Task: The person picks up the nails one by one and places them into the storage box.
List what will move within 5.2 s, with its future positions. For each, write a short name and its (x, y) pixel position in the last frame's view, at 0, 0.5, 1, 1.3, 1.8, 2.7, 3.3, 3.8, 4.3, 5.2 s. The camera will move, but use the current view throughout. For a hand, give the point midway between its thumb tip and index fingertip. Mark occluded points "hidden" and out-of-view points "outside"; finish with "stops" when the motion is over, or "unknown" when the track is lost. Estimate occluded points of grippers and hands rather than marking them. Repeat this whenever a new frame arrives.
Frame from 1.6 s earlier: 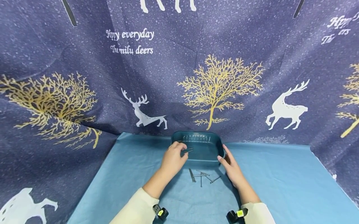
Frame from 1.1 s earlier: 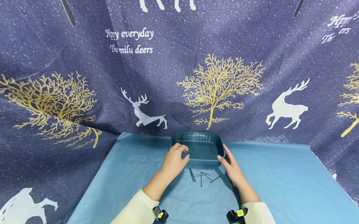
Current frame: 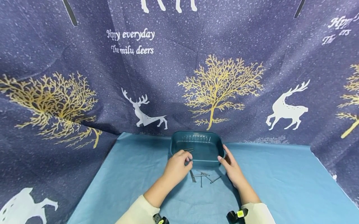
left hand: (191, 162) (193, 166) (195, 168) (196, 170) (196, 172) (197, 175) (196, 177) (195, 179) (195, 181) (195, 177)

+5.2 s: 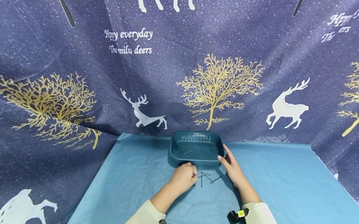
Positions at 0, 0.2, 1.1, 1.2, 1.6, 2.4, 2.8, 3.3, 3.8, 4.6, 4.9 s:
thin metal nail: (201, 176) (201, 175) (200, 170) (200, 169) (199, 166) (196, 160) (193, 155) (191, 151) stops
left hand: (195, 177) (195, 176) (195, 173) (194, 172) (193, 170) (190, 164) (187, 160) (186, 156) (187, 152) stops

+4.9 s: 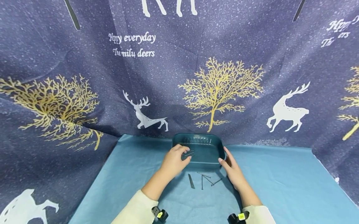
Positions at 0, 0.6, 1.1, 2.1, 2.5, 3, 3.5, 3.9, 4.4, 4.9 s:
left hand: (190, 154) (191, 160) (191, 164) (193, 174) (193, 180) (193, 182) (193, 185) (192, 186) stops

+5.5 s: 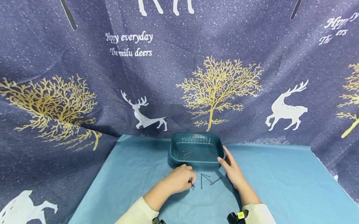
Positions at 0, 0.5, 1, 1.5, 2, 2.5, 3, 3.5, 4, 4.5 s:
thin metal nail: (192, 184) (194, 180) (195, 176) (195, 172) (194, 166) (192, 161) (189, 155) (186, 153) hidden hidden
left hand: (190, 186) (192, 183) (195, 179) (196, 173) (195, 167) (194, 162) (191, 155) (187, 152) (188, 145) (188, 145)

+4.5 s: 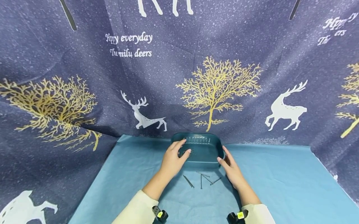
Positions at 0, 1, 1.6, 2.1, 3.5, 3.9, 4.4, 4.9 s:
left hand: (188, 145) (192, 151) (193, 156) (192, 160) (192, 172) (193, 176) (193, 182) (190, 185)

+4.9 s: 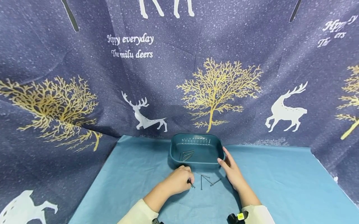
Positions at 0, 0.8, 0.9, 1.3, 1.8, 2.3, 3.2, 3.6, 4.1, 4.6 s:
thin metal nail: (192, 185) (192, 185) (192, 185) (193, 183) (193, 180) (195, 177) (194, 168) (192, 164) (190, 158) (187, 155)
left hand: (190, 186) (189, 187) (189, 187) (190, 186) (193, 183) (195, 179) (195, 170) (194, 164) (192, 159) (188, 155)

